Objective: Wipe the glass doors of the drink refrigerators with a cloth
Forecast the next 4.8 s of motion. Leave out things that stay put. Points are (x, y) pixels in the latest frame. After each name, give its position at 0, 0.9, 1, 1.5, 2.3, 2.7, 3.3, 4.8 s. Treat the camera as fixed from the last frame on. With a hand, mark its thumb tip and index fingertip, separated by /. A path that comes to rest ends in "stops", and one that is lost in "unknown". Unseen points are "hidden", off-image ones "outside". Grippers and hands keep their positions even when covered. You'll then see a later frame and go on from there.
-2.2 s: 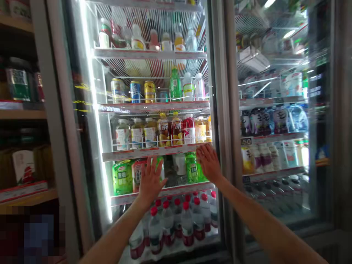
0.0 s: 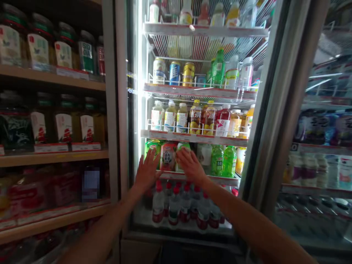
small wadded cloth: (180, 153) (145, 163) (142, 156) (150, 139) (193, 150) (207, 167) (246, 142) (221, 148)
left hand: (160, 169)/(160, 154) (133, 174)/(130, 158) (131, 173)/(128, 158) (128, 166)/(125, 151) (161, 150)/(171, 136) (179, 148)/(182, 149) (172, 152)/(174, 156) (187, 157)/(188, 160)
right hand: (182, 169)/(174, 161) (150, 166)/(140, 161) (147, 163)/(137, 157) (153, 154)/(144, 147) (196, 156)/(189, 149) (210, 173)/(202, 165) (239, 149)/(243, 137) (219, 154)/(215, 145)

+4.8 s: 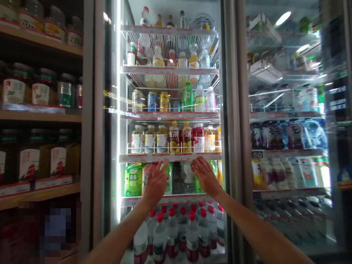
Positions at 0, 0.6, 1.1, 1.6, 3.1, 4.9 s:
small wadded cloth: (196, 164) (173, 171) (124, 162) (160, 157) (142, 152) hidden
left hand: (165, 177)/(167, 180) (170, 183)/(168, 167) (131, 164)/(122, 150) (161, 166)/(165, 156) (149, 162)/(148, 151) unknown
right hand: (196, 170)/(190, 162) (172, 176)/(172, 160) (189, 157)/(188, 143) (196, 164)/(193, 153) (194, 167)/(196, 154) (199, 179)/(197, 168)

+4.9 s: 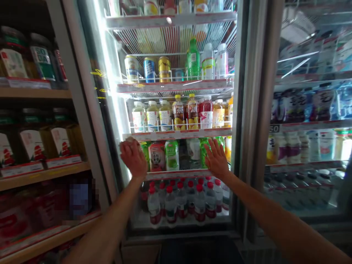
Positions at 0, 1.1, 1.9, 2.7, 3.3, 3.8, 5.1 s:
small wadded cloth: hidden (173, 146) (186, 153) (159, 151) (161, 155) (160, 136) (159, 118)
right hand: (207, 157)/(205, 145) (208, 158)/(204, 146) (208, 159)/(205, 146) (208, 159)/(205, 146) (207, 159)/(205, 146) (203, 156)/(198, 145) (198, 137)/(193, 125)

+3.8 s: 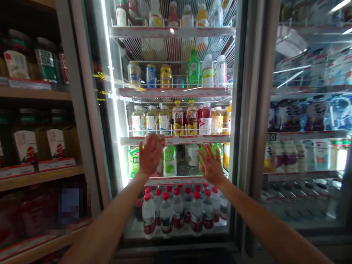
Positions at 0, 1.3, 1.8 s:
small wadded cloth: (158, 141) (159, 122) (159, 118)
left hand: (160, 150)/(163, 142) (156, 129)/(159, 121) (163, 129)/(167, 119)
right hand: (201, 162)/(197, 151) (197, 143)/(192, 131) (197, 143)/(192, 130)

